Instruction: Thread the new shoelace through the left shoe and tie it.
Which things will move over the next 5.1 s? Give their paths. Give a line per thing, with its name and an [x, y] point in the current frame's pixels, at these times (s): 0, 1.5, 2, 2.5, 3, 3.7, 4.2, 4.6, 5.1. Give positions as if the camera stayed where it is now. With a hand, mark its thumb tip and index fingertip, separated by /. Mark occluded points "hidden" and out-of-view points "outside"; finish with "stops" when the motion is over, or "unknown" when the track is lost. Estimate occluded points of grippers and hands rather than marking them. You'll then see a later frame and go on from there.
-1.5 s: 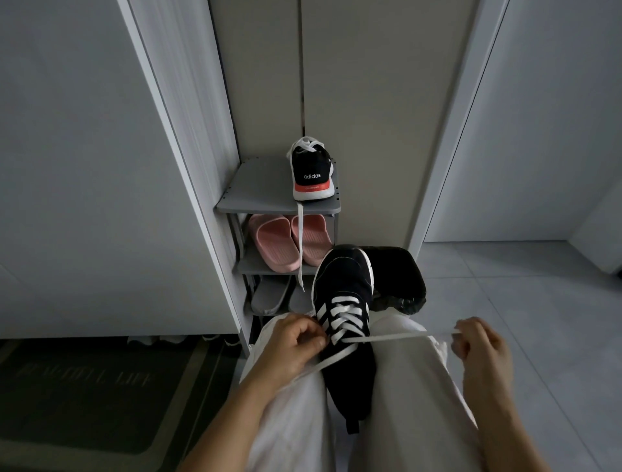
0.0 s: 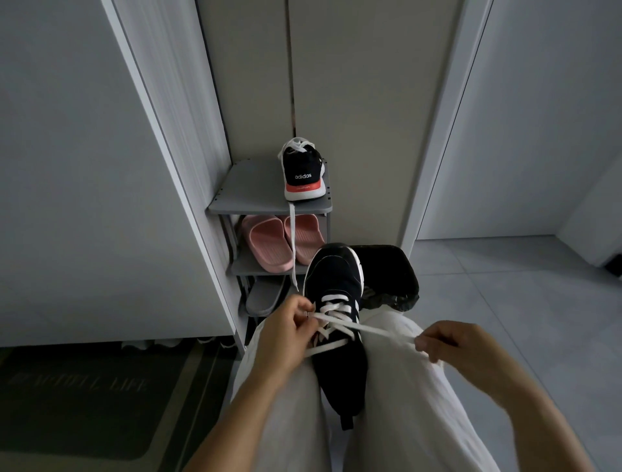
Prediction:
white shoelace: [337, 323] [338, 314] [339, 309] [339, 312] [338, 314] [338, 316] [338, 319] [336, 317] [335, 327]
black sneaker with white stripes: [337, 333] [337, 322] stops
left hand: [323, 316]/[316, 309] [355, 366]/[351, 357] [384, 389]/[380, 385] [359, 363]/[362, 370] [363, 361]/[363, 371] [361, 351]/[369, 355] [347, 344]/[363, 338] [343, 343]/[352, 345] [128, 354]/[125, 348]
right hand: [411, 338]/[413, 350] [390, 293]/[376, 306] [420, 242]/[412, 269] [363, 311]/[351, 313] [360, 352]/[359, 342] [363, 352]/[367, 353] [368, 328]/[369, 336] [355, 330]/[357, 334] [393, 331]/[389, 317]

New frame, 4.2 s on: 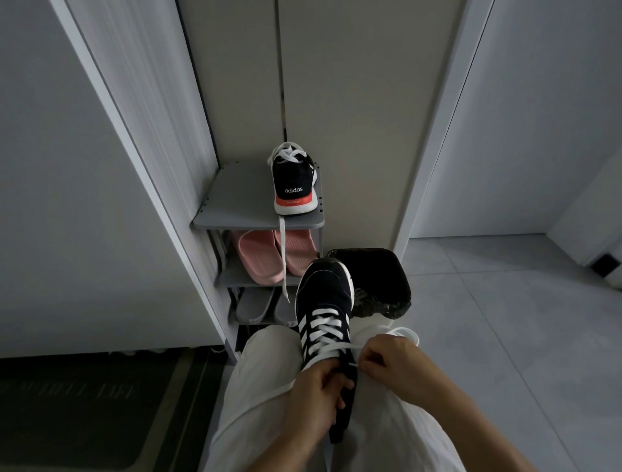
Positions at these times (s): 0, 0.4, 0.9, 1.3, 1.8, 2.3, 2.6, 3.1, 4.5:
white shoelace: [329, 346] [328, 344] [326, 351] [331, 347] [326, 354] [326, 350] [325, 354] [326, 352] [319, 353]
left hand: [338, 372]/[355, 368] [335, 372]/[343, 376] [110, 382]/[107, 374] [331, 405]/[328, 387] [182, 386]/[183, 394] [313, 426]/[298, 401] [289, 417]/[264, 437] [318, 368]/[311, 352] [290, 356]/[277, 373]
right hand: [360, 356]/[361, 363] [346, 358]/[349, 362] [385, 357]/[382, 342] [392, 337]/[393, 338] [378, 371]/[371, 353] [346, 358]/[348, 357] [353, 367]/[350, 363] [340, 362]/[346, 351] [288, 389]/[283, 410]

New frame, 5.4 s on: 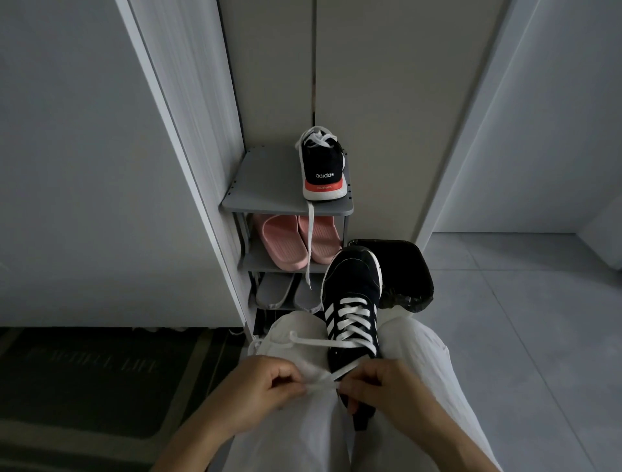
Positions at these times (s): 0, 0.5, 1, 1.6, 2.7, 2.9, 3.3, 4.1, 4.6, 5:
white shoelace: [350, 341] [350, 339] [351, 338] [353, 338] [352, 341] [352, 341] [352, 342] [356, 342] [354, 323] [357, 325]
left hand: [311, 385]/[316, 385] [328, 367]/[332, 372] [325, 347]/[327, 354] [330, 343]/[332, 349] [306, 339]/[307, 332] [302, 335]/[303, 337] [316, 351]/[313, 340] [358, 363]/[343, 338] [345, 335]/[345, 328] [345, 354]/[335, 358]
right hand: [338, 384]/[343, 395] [334, 374]/[332, 380] [341, 368]/[327, 359] [349, 363]/[336, 360] [399, 348]/[399, 341] [385, 360]/[394, 369] [440, 351]/[444, 340] [378, 354]/[396, 354] [370, 330]/[376, 329] [372, 349]/[386, 356]

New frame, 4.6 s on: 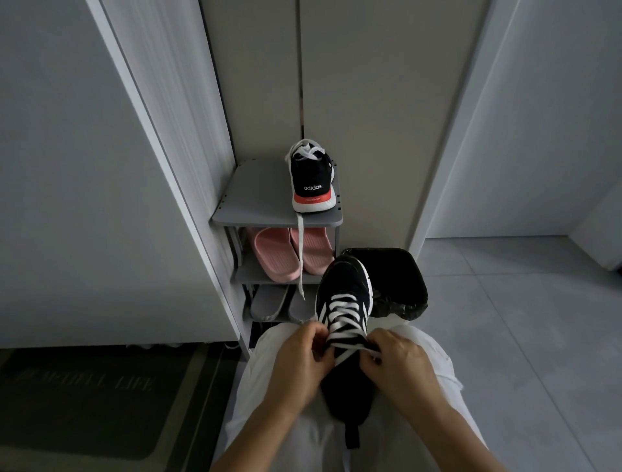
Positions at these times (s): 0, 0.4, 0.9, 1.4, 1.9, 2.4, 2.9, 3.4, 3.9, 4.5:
white shoelace: [345, 334] [347, 336] [346, 332] [351, 328] [350, 331] [353, 322] [350, 322] [349, 332] stops
left hand: [337, 346]/[335, 339] [336, 365]/[326, 370] [322, 380]/[314, 379] [350, 351]/[351, 345] [353, 354]/[347, 346] [344, 326]/[341, 328] [446, 351]/[436, 345] [287, 359]/[292, 371] [343, 367]/[350, 368] [356, 358]/[371, 351]
right hand: [361, 340]/[368, 339] [363, 360]/[377, 366] [375, 359]/[379, 366] [364, 358]/[369, 358] [377, 343]/[378, 347] [413, 332]/[412, 330] [398, 283]/[395, 281] [445, 329]/[448, 326] [386, 359]/[400, 372] [385, 344]/[384, 350]

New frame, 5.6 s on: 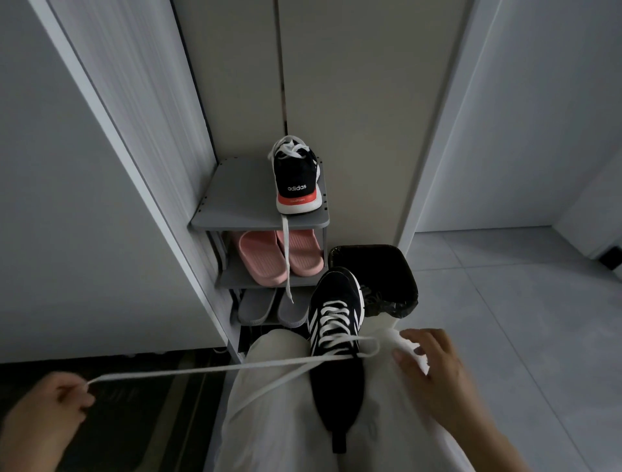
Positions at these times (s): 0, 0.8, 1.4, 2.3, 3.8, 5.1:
left hand: [80, 399]/[85, 397] [259, 363]/[252, 381] [322, 369]/[315, 352] [290, 331]/[295, 344] [307, 367]/[318, 407] [294, 352]/[295, 354]
right hand: [391, 349]/[396, 339] [359, 354]/[359, 352] [351, 359]/[355, 348] [249, 390]/[242, 368] [313, 376]/[313, 388] [313, 350]/[312, 365]

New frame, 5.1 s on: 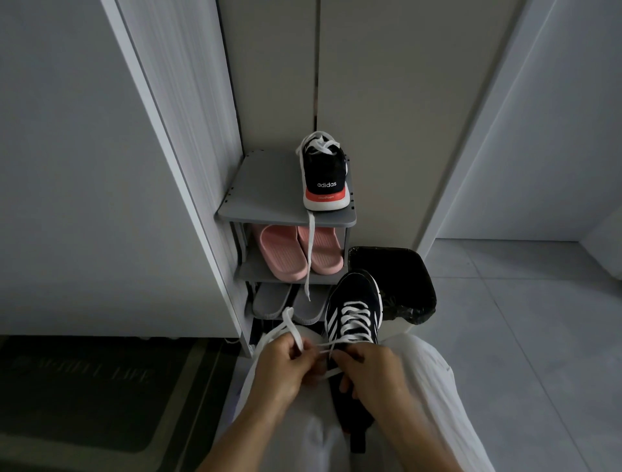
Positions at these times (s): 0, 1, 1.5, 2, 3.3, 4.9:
white shoelace: [352, 334] [353, 333] [354, 340] [356, 345] [358, 346] [364, 339]
left hand: [315, 351]/[317, 353] [329, 350]/[333, 344] [325, 343]/[329, 343] [317, 330]/[325, 319] [334, 359]/[327, 347] [356, 358]/[358, 350]
right hand: [335, 350]/[333, 366] [345, 359]/[340, 364] [373, 368]/[377, 377] [453, 360]/[459, 351] [439, 395]/[457, 411] [361, 378]/[348, 369]

